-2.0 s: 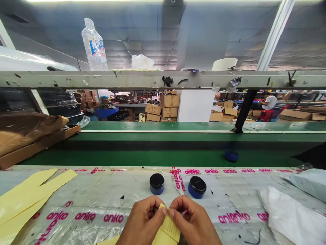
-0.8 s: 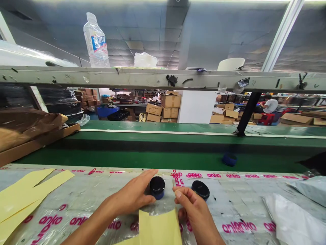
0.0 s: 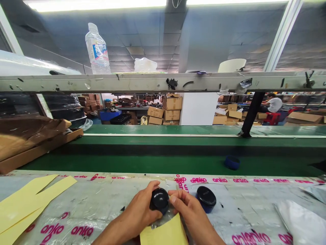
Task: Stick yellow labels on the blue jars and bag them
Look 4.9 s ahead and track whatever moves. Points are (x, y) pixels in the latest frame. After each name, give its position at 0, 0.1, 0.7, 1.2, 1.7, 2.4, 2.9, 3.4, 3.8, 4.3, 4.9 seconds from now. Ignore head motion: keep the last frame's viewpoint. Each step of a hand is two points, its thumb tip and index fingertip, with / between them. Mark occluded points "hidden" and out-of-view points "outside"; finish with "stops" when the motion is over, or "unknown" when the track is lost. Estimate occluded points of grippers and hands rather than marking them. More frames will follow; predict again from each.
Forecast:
blue jar with black lid: (159, 200) (159, 200) (159, 194) (160, 195) (160, 196) (160, 196) (161, 197) (162, 200) (162, 201) (160, 193) (156, 190)
blue jar with black lid: (206, 199) (206, 199) (206, 199) (206, 199) (206, 199) (206, 199) (206, 199) (206, 199) (206, 199) (206, 199) (201, 189)
left hand: (157, 216)/(161, 185) (159, 216)/(160, 188) (165, 200)/(159, 188) (164, 201)/(159, 189) (163, 202)/(159, 190) (164, 202)/(159, 191) (162, 203)/(160, 191) (168, 207)/(162, 190) (168, 209)/(163, 194) (160, 204)/(161, 183) (158, 201)/(155, 175)
right hand: (170, 195)/(172, 204) (170, 194)/(172, 204) (163, 189)/(167, 200) (164, 191)/(165, 200) (164, 192)/(165, 201) (164, 193)/(165, 202) (165, 194)/(165, 202) (167, 190)/(168, 191) (166, 192)/(166, 193) (176, 184)/(170, 186) (195, 184)/(192, 176)

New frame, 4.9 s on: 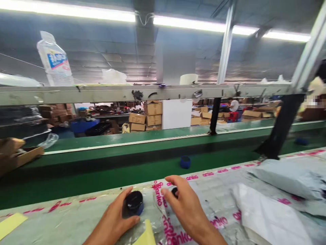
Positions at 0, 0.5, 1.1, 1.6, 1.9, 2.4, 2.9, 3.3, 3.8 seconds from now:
blue jar with black lid: (133, 203) (137, 200) (176, 188) (177, 191) stops
blue jar with black lid: (174, 193) (177, 196) (197, 183) stops
blue jar with black lid: (185, 162) (185, 162) (185, 162) (177, 154) (153, 183) (142, 208) (154, 214) (154, 219) (152, 218)
yellow label sheet: (146, 236) (146, 236) (146, 236) (146, 236) (146, 236) outside outside outside outside
left hand: (134, 215)/(132, 187) (139, 207)/(140, 186) (179, 200)/(176, 172) (149, 182)/(146, 176) (158, 192)/(150, 169) (145, 218)/(143, 192) (156, 231)/(157, 194) (149, 236)/(161, 201) (150, 233)/(155, 199)
right hand: (166, 189)/(165, 181) (180, 207)/(175, 185) (196, 159)/(196, 158) (171, 154)/(172, 150) (155, 177)/(155, 169) (176, 244)/(167, 215) (186, 244)/(177, 229) (186, 244)/(177, 235) (185, 225)/(179, 222)

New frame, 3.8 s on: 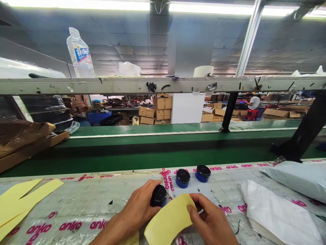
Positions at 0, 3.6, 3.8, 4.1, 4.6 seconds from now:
yellow label sheet: (170, 218) hidden (151, 233) (127, 226) (138, 218)

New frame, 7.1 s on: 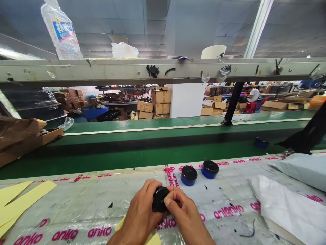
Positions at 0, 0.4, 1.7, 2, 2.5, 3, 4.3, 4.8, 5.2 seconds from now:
blue jar with black lid: (161, 199) (161, 200) (161, 200) (160, 198) (159, 197) (159, 198) (229, 177) stops
blue jar with black lid: (262, 143) (262, 143) (262, 143) (262, 143) (262, 143) (262, 143) (262, 143) (247, 140) (207, 130)
left hand: (162, 207)/(165, 192) (160, 206)/(164, 192) (160, 206)/(164, 189) (157, 205)/(162, 185) (157, 206)/(160, 180) (160, 207)/(158, 176) unknown
right hand: (167, 197)/(169, 207) (167, 197)/(168, 206) (169, 195)/(167, 197) (167, 194)/(167, 190) (165, 195)/(166, 189) (169, 187)/(163, 190) (236, 156)/(239, 156) (241, 137)/(245, 135) (206, 138)/(206, 128)

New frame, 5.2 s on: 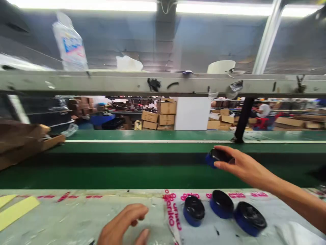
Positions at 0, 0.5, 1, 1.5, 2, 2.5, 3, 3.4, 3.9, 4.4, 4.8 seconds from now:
blue jar with black lid: (218, 159) outside outside outside outside outside outside outside outside outside outside
right hand: (215, 162)/(214, 149) outside/(130, 209) outside/(133, 214) (137, 237)/(142, 207) (136, 234)/(147, 226) outside outside outside outside (157, 229)/(156, 229) (153, 230)/(153, 232)

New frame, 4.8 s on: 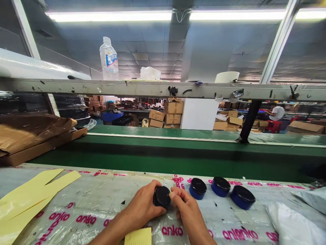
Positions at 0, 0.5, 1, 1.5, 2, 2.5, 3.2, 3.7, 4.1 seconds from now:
left hand: (163, 211)/(164, 191) (165, 202)/(163, 186) (166, 203)/(163, 187) stops
right hand: (171, 192)/(170, 195) (169, 193)/(170, 200) stops

